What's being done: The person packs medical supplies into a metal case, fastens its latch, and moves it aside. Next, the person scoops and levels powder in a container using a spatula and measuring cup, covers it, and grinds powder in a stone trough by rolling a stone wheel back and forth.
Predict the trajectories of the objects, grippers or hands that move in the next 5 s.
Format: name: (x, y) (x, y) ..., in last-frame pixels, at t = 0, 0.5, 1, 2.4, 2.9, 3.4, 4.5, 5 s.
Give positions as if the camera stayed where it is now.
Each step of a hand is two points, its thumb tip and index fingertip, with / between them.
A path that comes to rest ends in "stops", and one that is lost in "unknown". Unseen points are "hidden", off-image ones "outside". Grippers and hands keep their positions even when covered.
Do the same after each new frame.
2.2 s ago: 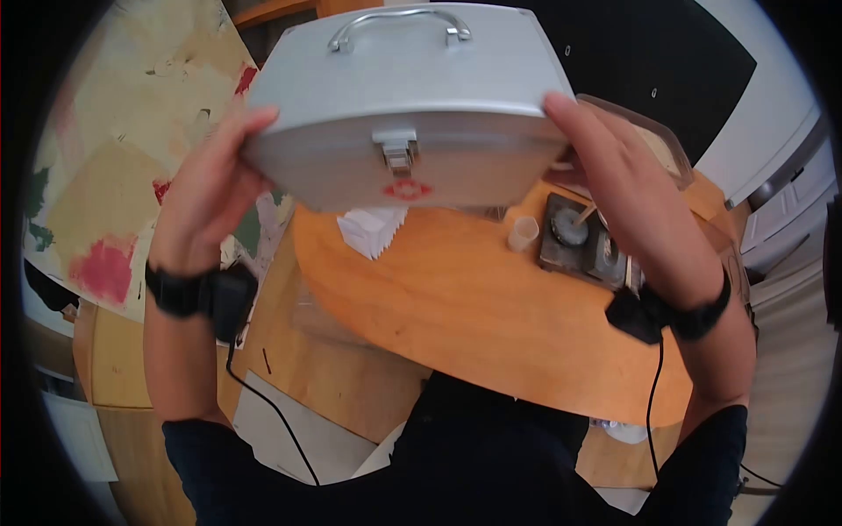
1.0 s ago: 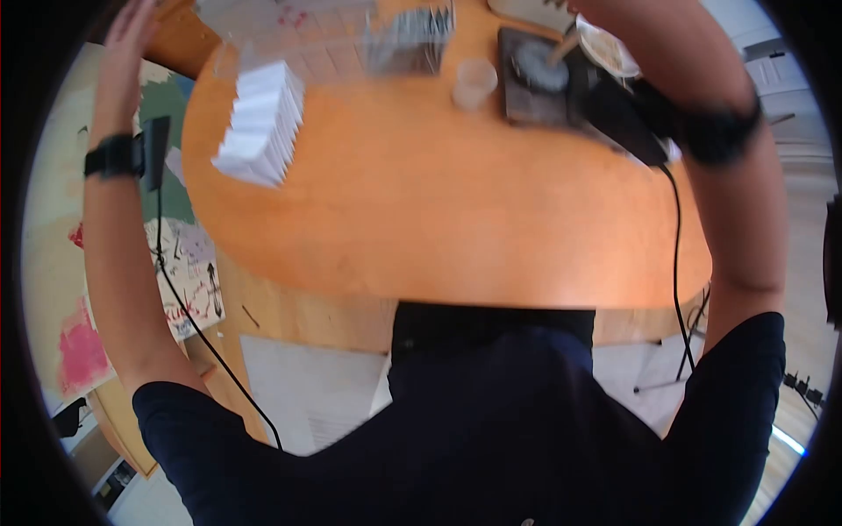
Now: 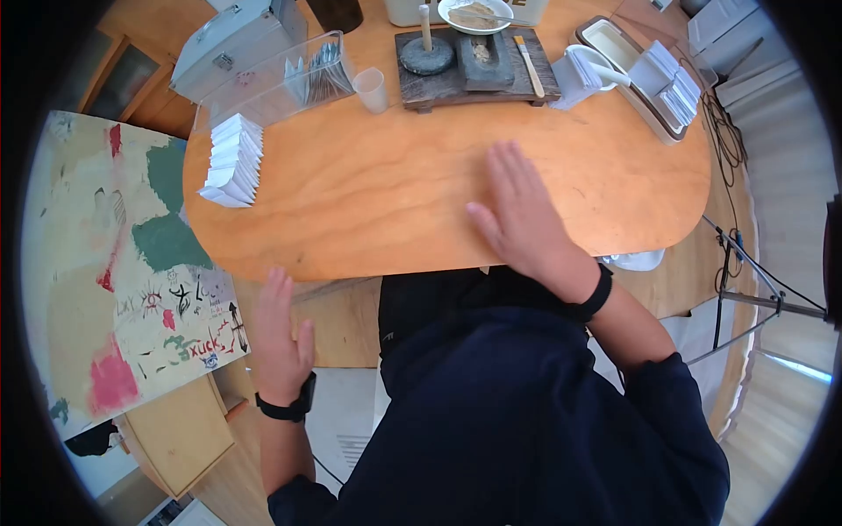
small wooden-handled brush: (529, 66) (529, 66) (528, 61) outside outside hidden (660, 264) (644, 223)
left hand: (300, 319)/(283, 278) (346, 315)/(343, 297) (359, 308)/(360, 291) (352, 231)/(350, 220) (352, 234)/(349, 222) (310, 311)/(301, 304) (382, 319)/(379, 293) (467, 339)/(480, 317)
right hand: (476, 204)/(497, 155) (621, 102)/(621, 101) (535, 100)/(541, 94) outside outside/(602, 2) (395, 263)/(396, 258) (660, 286)/(662, 277) (651, 255)/(652, 244)

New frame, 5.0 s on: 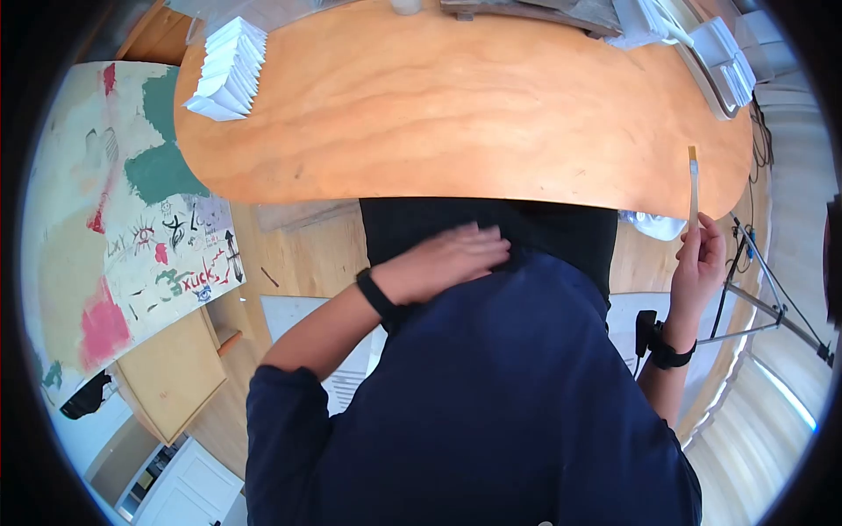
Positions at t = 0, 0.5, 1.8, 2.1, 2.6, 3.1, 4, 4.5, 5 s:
small wooden-handled brush: (693, 191) (594, 164) (454, 125) (687, 148) (727, 198) (738, 216) (739, 225) (679, 146) (744, 189)
left hand: (484, 283)/(501, 259) (328, 236)/(328, 233) (307, 177)/(317, 181) (322, 158)/(330, 162) (325, 144)/(332, 146) (323, 142)/(325, 141) (329, 138)/(331, 140) (334, 136)/(335, 147) (331, 143)/(337, 150)
right hand: (694, 227)/(697, 215) (616, 213)/(620, 191) (491, 162)/(488, 144) (690, 175)/(692, 168) (725, 230)/(726, 222) (735, 241)/(739, 234) (733, 245)/(736, 243) (691, 181)/(695, 170) (741, 213)/(742, 208)

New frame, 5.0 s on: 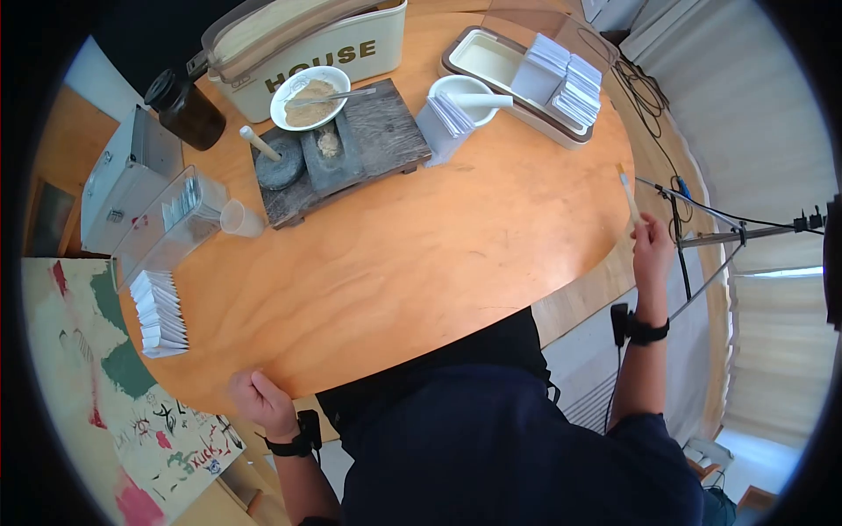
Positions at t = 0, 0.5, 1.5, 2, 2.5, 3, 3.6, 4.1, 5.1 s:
small wooden-handled brush: (630, 197) (618, 213) (485, 150) (469, 167) outside outside outside (595, 212) (527, 212)
translucent brown container of powder: (296, 29) (296, 29) (296, 29) (296, 29) (296, 29) (303, 7) outside (337, 256) (380, 261)
left hand: (251, 375)/(258, 375) (169, 357)/(205, 281) (259, 247)/(272, 264) (256, 250)/(268, 256) (194, 73)/(199, 80) (218, 51)/(224, 61) (136, 71)/(150, 72) (200, 387)/(187, 345) (280, 342)/(271, 321)
right hand: (636, 224)/(637, 216) (628, 238)/(622, 229) (513, 190)/(510, 179) (491, 210)/(479, 209) outside outside outside (596, 279)/(577, 275) (530, 250)/(524, 248)

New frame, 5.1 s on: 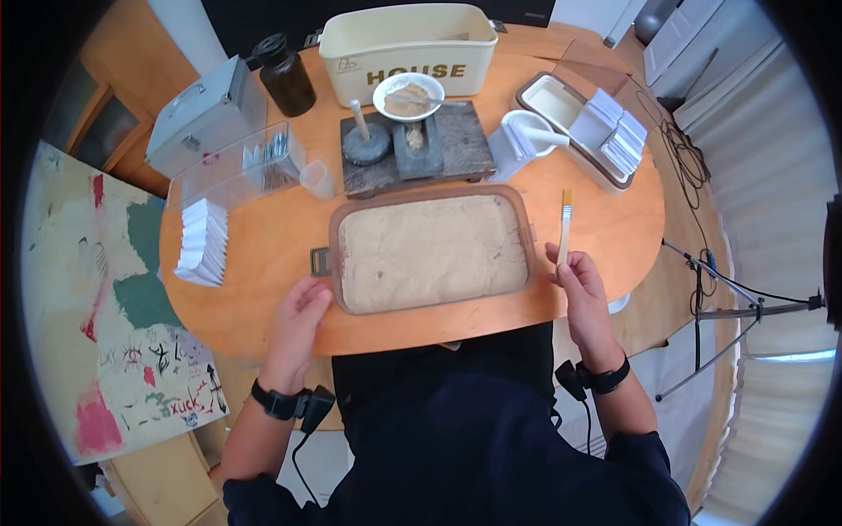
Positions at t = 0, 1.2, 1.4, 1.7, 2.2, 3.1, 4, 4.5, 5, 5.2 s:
small wooden-handled brush: (564, 231) (468, 143) stops
thin metal spatula: (424, 100) (424, 100) (424, 100) (424, 100) (424, 100) (428, 96) (452, 145) (433, 248) (402, 219) (397, 221)
left hand: (324, 293)/(318, 276) (269, 189)/(280, 187) (273, 192)/(285, 189) (268, 190)/(279, 188) (283, 184)/(296, 181) (261, 189)/(275, 187) (266, 187)/(278, 187) (285, 193)/(297, 192) (397, 227)/(399, 211) (382, 224)/(377, 215)
right hand: (562, 263)/(557, 261) (500, 183)/(504, 192) (504, 157)/(504, 164) (530, 175)/(532, 177) (546, 210)/(545, 209) (446, 100)/(459, 115) (493, 154)/(501, 168) (465, 263)/(478, 270) (403, 230)/(425, 213) (408, 136)/(438, 108)

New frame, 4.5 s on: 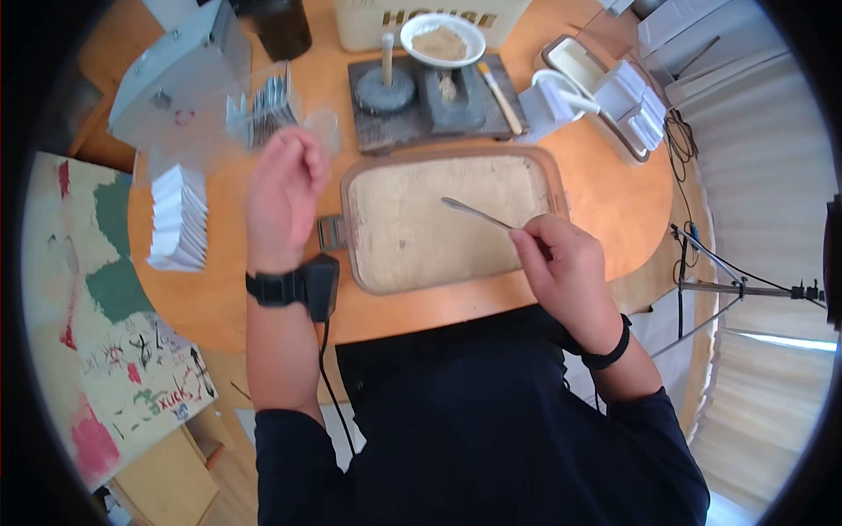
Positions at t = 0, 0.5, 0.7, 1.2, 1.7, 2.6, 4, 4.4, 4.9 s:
thin metal spatula: (484, 217) (465, 183) (456, 186) (435, 192) (417, 198) (526, 251) (571, 217) stops
small white bowl of powder: (441, 41) (441, 41) (441, 41) (439, 35) (635, 160) (611, 175) stops
left hand: (292, 147)/(307, 146) (447, 192)/(454, 172) (425, 187)/(420, 176) (412, 185)/(408, 176) (416, 187)/(417, 176) (502, 254)/(525, 233) (294, 289)/(311, 286) (300, 292)/(319, 289) (539, 371)/(530, 368)
right hand: (518, 236)/(531, 244) (469, 198)/(497, 178) (468, 82)/(499, 55) (434, 71)/(446, 7) (624, 189)/(644, 127) (552, 274)/(565, 260) (597, 234)/(588, 228) stops

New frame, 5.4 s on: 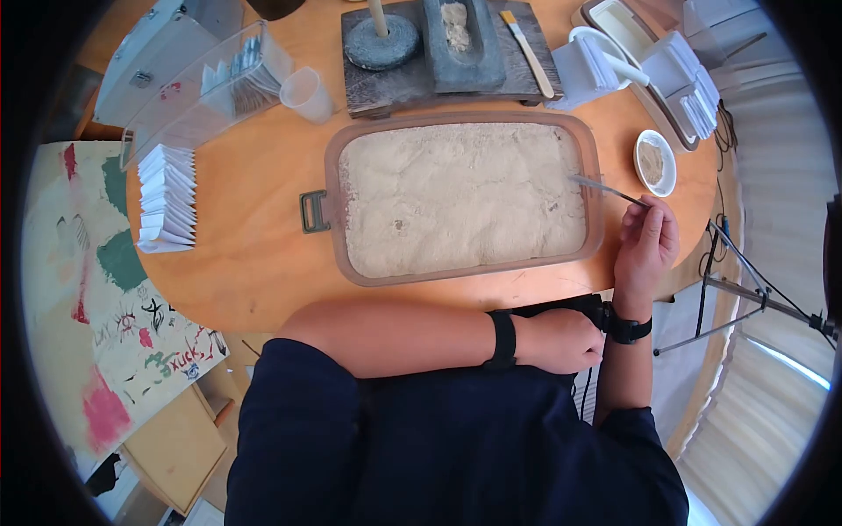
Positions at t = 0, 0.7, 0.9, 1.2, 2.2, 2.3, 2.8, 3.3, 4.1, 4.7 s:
thin metal spatula: (613, 191) (607, 196) (603, 196) (609, 205) (600, 194) (590, 179) (560, 122) (568, 127) (582, 88) (495, 1)
left hand: (597, 360)/(582, 359) (620, 391)/(600, 375) (155, 130)/(168, 167) (203, 120)/(203, 148) (236, 104)/(229, 131) (234, 106)/(227, 133) (285, 132)/(286, 139) (287, 133)/(286, 139) (295, 130)/(292, 138) (298, 130)/(295, 138)
right hand: (655, 209)/(643, 194) (653, 202)/(636, 192) (646, 200)/(631, 193) (657, 204)/(640, 199) (633, 158)/(621, 173) (621, 134)/(609, 152) (590, 68)/(576, 89) (595, 88)/(581, 99) (622, 45)/(604, 58) outside

